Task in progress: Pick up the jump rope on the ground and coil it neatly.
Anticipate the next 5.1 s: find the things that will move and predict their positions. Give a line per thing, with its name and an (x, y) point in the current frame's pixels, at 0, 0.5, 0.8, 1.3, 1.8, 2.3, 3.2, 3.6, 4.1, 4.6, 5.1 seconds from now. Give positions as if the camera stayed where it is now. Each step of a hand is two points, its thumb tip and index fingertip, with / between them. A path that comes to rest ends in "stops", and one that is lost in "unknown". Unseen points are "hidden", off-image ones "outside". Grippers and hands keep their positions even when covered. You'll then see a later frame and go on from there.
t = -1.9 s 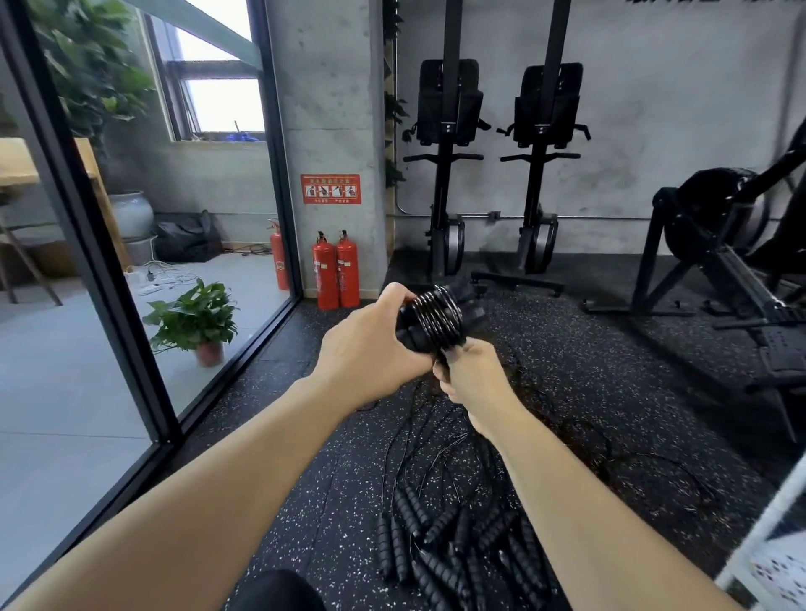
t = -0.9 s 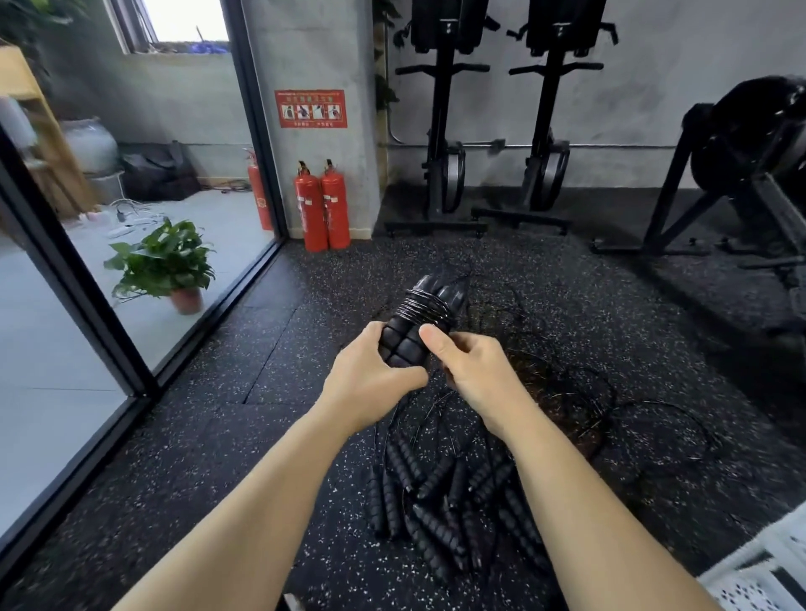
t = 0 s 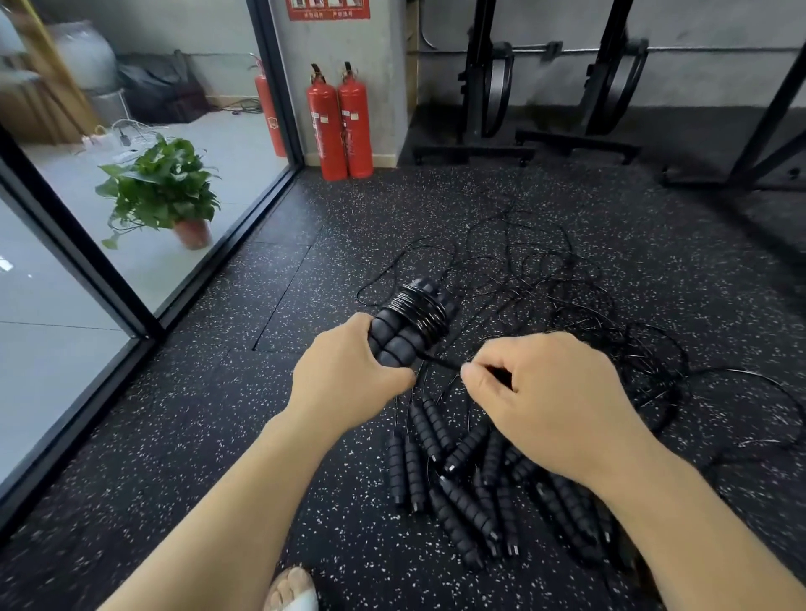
black jump rope with foam handles: (411, 322) (557, 462) (586, 474) (502, 349) (381, 316) (505, 413) (545, 375) (424, 297) (407, 297) (444, 336) (523, 468)
left hand: (409, 371)/(385, 348) (489, 475)/(519, 429) (527, 493)/(543, 449) (474, 420)/(471, 351) (382, 363)/(357, 359) (457, 423)/(480, 361) (500, 437)/(522, 379) (427, 347)/(412, 341) (420, 346)/(402, 335) (428, 367)/(408, 313) (468, 473)/(467, 427)
right hand: (462, 351)/(507, 391) (497, 338)/(576, 387) (515, 324)/(574, 400) (515, 371)/(508, 405) (458, 382)/(491, 414) (497, 328)/(545, 369) (555, 372)/(552, 382) (480, 390)/(495, 407) (490, 381)/(517, 421) (458, 387)/(497, 425) (489, 398)/(512, 422)

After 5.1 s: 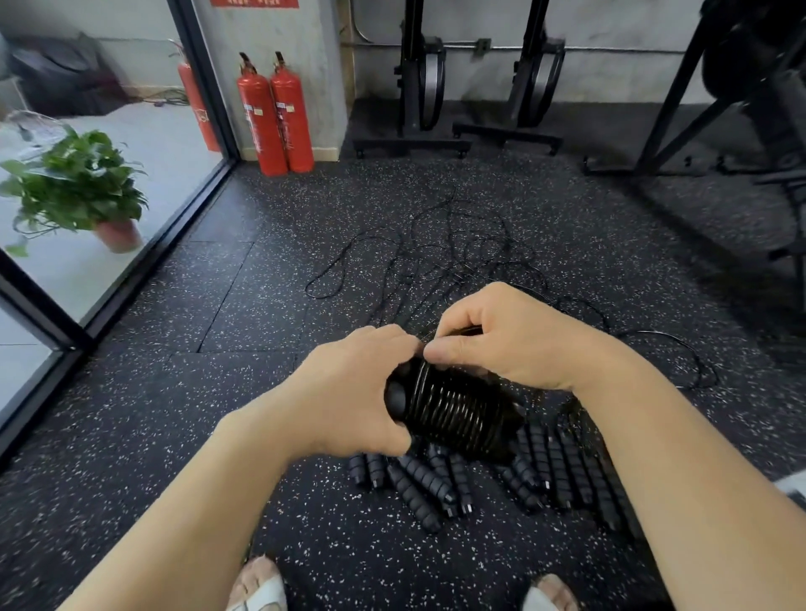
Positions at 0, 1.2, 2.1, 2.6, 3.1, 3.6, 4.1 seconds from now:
black jump rope with foam handles: (451, 408) (376, 275) (376, 269) (370, 274) (372, 275) (362, 281) (364, 273)
left hand: (406, 421)/(402, 380) (352, 292)/(412, 313) (370, 261)/(414, 295) (365, 260)/(400, 293) (366, 262)/(405, 292) (353, 265)/(388, 299) (375, 293)/(383, 305)
right hand: (418, 351)/(438, 369) (418, 296)/(409, 335) (407, 309)/(391, 296) (400, 320)/(393, 273) (399, 302)/(399, 291) (386, 329)/(367, 313) (379, 314)/(372, 307)

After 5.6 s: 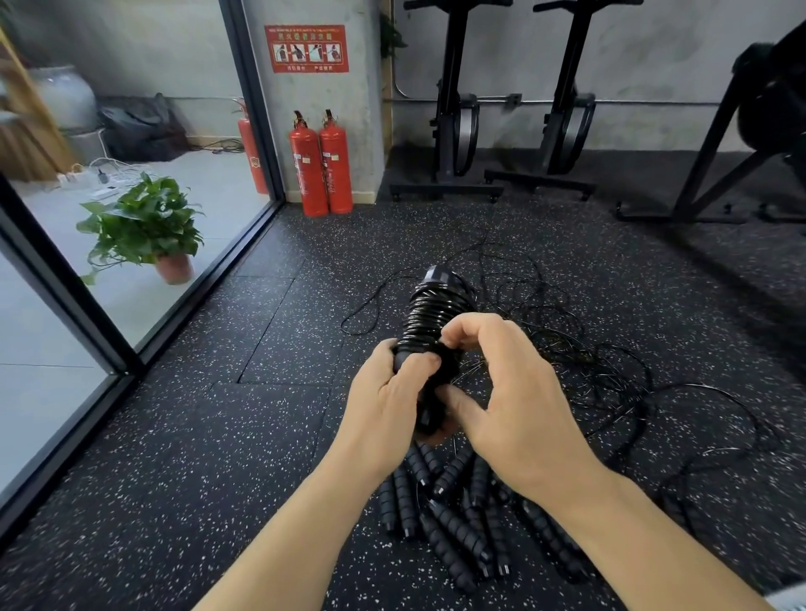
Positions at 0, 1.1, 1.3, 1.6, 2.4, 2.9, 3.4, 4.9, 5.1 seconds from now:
black jump rope with foam handles: (433, 338) (427, 341) (429, 331) (414, 338) (433, 339) (438, 338) (466, 353) (427, 362) (438, 363)
left hand: (438, 351)/(433, 358) (424, 367)/(429, 363) (438, 339)/(434, 358) (413, 355)/(423, 362) (428, 360)/(450, 360) (437, 342)/(445, 359) (471, 368)/(461, 377) (430, 394)/(433, 375) (436, 390)/(443, 379)
right hand: (437, 391)/(439, 335) (441, 380)/(442, 360) (433, 381)/(442, 357) (426, 382)/(430, 340) (436, 375)/(449, 351) (452, 346)/(464, 338) (475, 358)/(458, 351) (484, 343)/(483, 333) (444, 369)/(438, 382)

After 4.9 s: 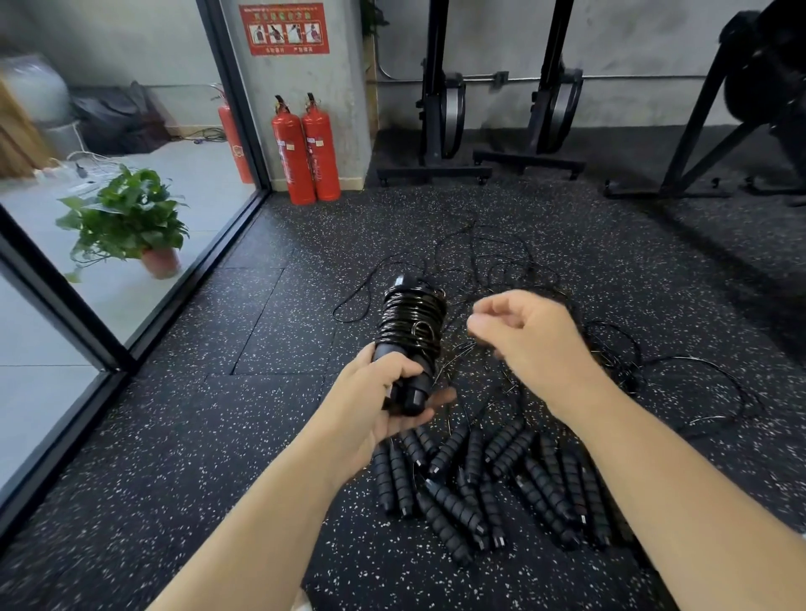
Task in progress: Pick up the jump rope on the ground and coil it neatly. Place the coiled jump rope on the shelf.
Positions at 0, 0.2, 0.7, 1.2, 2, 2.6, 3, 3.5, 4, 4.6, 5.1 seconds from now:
black jump rope with foam handles: (411, 340) (421, 341) (482, 333) outside hidden outside hidden hidden hidden hidden hidden
left hand: (416, 373)/(419, 355) (423, 369)/(429, 358) (482, 392)/(457, 319) (731, 367)/(716, 332) outside outside outside (739, 281)/(654, 183) (396, 361)/(378, 321) (386, 440)/(378, 414) (411, 476)/(383, 445)
right hand: (468, 320)/(467, 310) (430, 348)/(425, 361) (483, 355)/(483, 335) (768, 354)/(778, 322) outside outside outside (787, 269)/outside (472, 358)/(475, 344) (439, 399)/(435, 387) (437, 419)/(431, 408)

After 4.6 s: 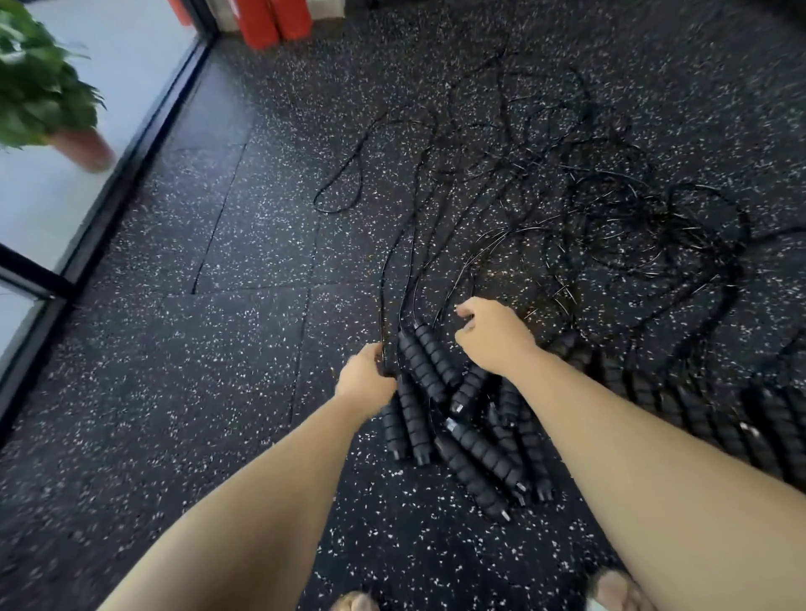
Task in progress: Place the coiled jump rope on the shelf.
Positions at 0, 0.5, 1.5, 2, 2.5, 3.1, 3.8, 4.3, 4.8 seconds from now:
black jump rope with foam handles: (405, 420) (407, 415) (386, 397) (301, 361) outside hidden hidden hidden hidden
left hand: (389, 382)/(377, 344) (427, 416)/(389, 377) (407, 408)/(364, 392) (336, 359)/(298, 337) (43, 218)/(14, 117) unknown
right hand: (462, 326)/(455, 306) (459, 348)/(451, 331) (443, 357)/(433, 347) (431, 319)/(424, 321) (366, 188)/(351, 186) unknown

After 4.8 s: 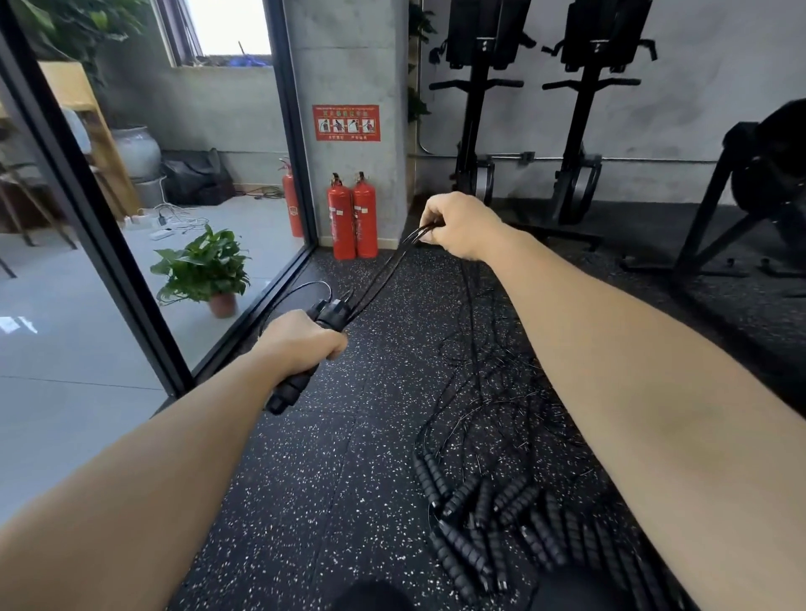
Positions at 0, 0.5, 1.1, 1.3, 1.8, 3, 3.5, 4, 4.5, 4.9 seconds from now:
black jump rope with foam handles: (310, 355) (345, 333) (385, 367) (398, 389) (425, 399) (370, 311) (372, 318) (432, 345) (405, 300) (393, 304)
left hand: (335, 353)/(319, 351) (369, 344)/(352, 331) (389, 390)/(375, 360) (413, 416)/(397, 383) (462, 416)/(447, 382) (374, 337)/(356, 307) (385, 312)/(400, 269) (437, 353)/(434, 320) (414, 336)/(396, 300) (409, 328)/(380, 305)
right hand: (422, 235)/(421, 232) (487, 256)/(478, 251) (413, 318)/(427, 360) (438, 329)/(465, 370) (514, 310)/(514, 359) (466, 309)/(494, 355) (418, 222)/(464, 252) (408, 227)/(478, 279) (437, 305)/(432, 348) (410, 312)/(415, 359)

